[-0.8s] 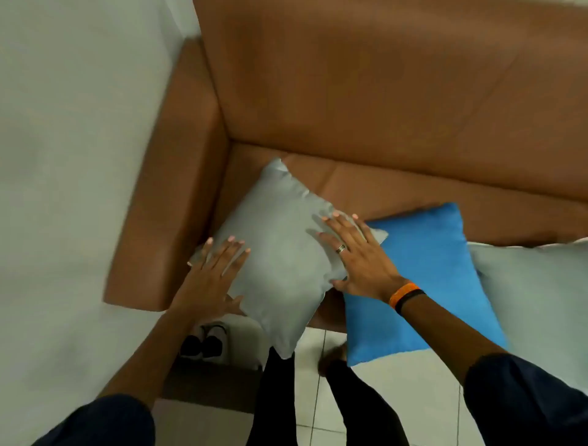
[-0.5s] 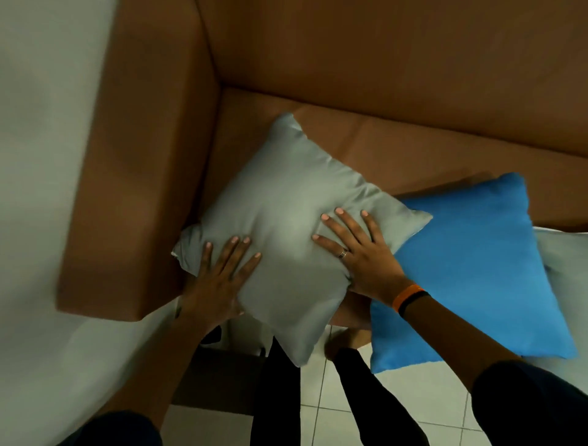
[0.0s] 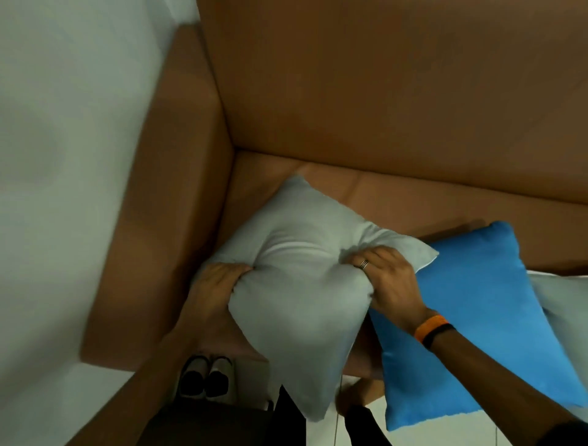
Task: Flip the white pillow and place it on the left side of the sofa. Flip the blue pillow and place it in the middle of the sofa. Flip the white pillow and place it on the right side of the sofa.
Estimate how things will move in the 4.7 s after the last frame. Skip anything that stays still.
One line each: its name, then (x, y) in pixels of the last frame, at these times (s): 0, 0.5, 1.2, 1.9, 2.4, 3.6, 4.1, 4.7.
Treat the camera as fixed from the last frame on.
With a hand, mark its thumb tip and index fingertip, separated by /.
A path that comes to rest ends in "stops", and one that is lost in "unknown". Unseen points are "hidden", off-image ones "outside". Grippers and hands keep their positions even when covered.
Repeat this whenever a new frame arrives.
white floral pillow with gray back: (303, 280) (316, 119) (303, 124) stops
blue pillow with fan pattern: (478, 326) (478, 326) (478, 326) (457, 324) (570, 248) (498, 160) stops
white floral pillow with gray back: (565, 317) (565, 317) (565, 317) (565, 317) (565, 317) (565, 317) (577, 351) outside
left hand: (257, 277)/(243, 255) (247, 120)/(227, 83) (320, 258)/(340, 211) (398, 322)/(399, 296) (531, 257)/(508, 208) (572, 296)/outside (536, 352)/(559, 330) outside
right hand: (360, 279)/(348, 260) (388, 136)/(383, 93) (442, 275)/(448, 218) (483, 369)/(482, 336) outside outside outside outside

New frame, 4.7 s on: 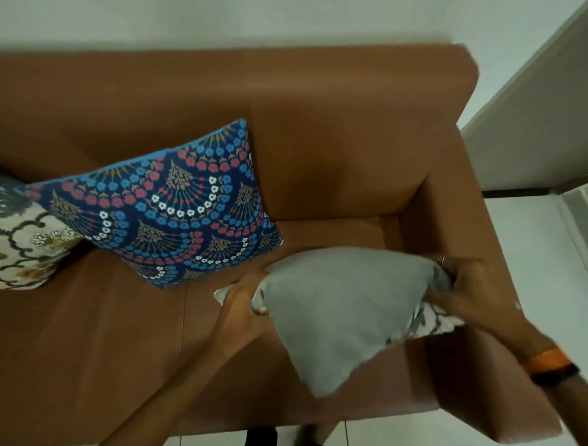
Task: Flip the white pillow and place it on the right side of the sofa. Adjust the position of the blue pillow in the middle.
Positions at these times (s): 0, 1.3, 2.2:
blue pillow with fan pattern: (170, 211) (181, 209) (151, 186)
white floral pillow with gray back: (345, 308) (380, 200) (380, 200)
left hand: (281, 302)/(274, 290) (117, 221)/(98, 182) (53, 221)/(46, 187)
right hand: (419, 283)/(411, 261) (221, 213)/(253, 166) (185, 198)/(197, 162)

